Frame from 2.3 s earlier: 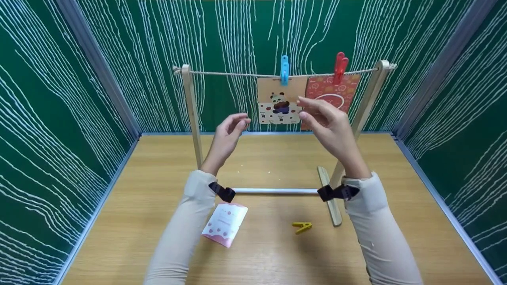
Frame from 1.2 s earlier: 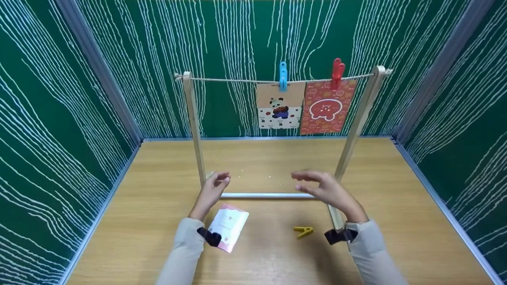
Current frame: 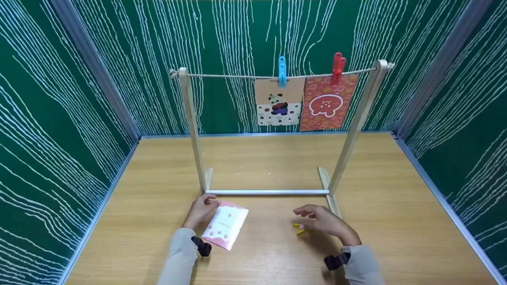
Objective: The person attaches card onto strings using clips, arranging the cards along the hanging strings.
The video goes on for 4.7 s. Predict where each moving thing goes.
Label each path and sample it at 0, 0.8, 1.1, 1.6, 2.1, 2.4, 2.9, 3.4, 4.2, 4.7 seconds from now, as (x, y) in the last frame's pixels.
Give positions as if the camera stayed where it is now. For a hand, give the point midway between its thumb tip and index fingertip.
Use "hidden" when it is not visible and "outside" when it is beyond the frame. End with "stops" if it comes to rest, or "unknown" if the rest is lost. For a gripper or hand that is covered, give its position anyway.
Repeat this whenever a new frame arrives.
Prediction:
left hand: (228, 199) (232, 207) stops
right hand: (307, 216) (307, 227) stops

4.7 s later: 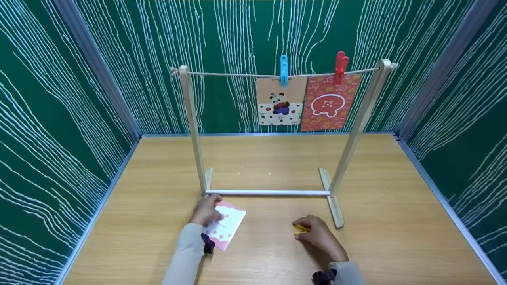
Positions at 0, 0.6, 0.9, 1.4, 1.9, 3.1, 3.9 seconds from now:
pink and white card: (223, 226) (223, 225) (223, 226) (217, 220) (217, 196) (221, 139) (227, 114)
yellow clothespin: (302, 229) (299, 229) (298, 226) (292, 216) (286, 200) (270, 138) (256, 96)
left hand: (232, 208) (232, 208) (230, 209) (226, 202) (223, 180) (221, 127) (225, 102)
right hand: (304, 229) (303, 229) (302, 225) (298, 208) (295, 194) (283, 133) (272, 92)

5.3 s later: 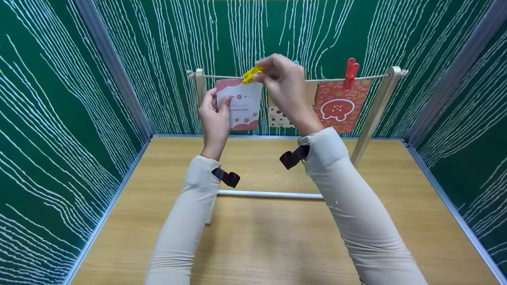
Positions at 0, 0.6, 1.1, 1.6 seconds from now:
yellow clothespin: (252, 74) (245, 78) (243, 79) (243, 81)
right hand: (266, 67) (257, 67) (252, 68) (252, 70)

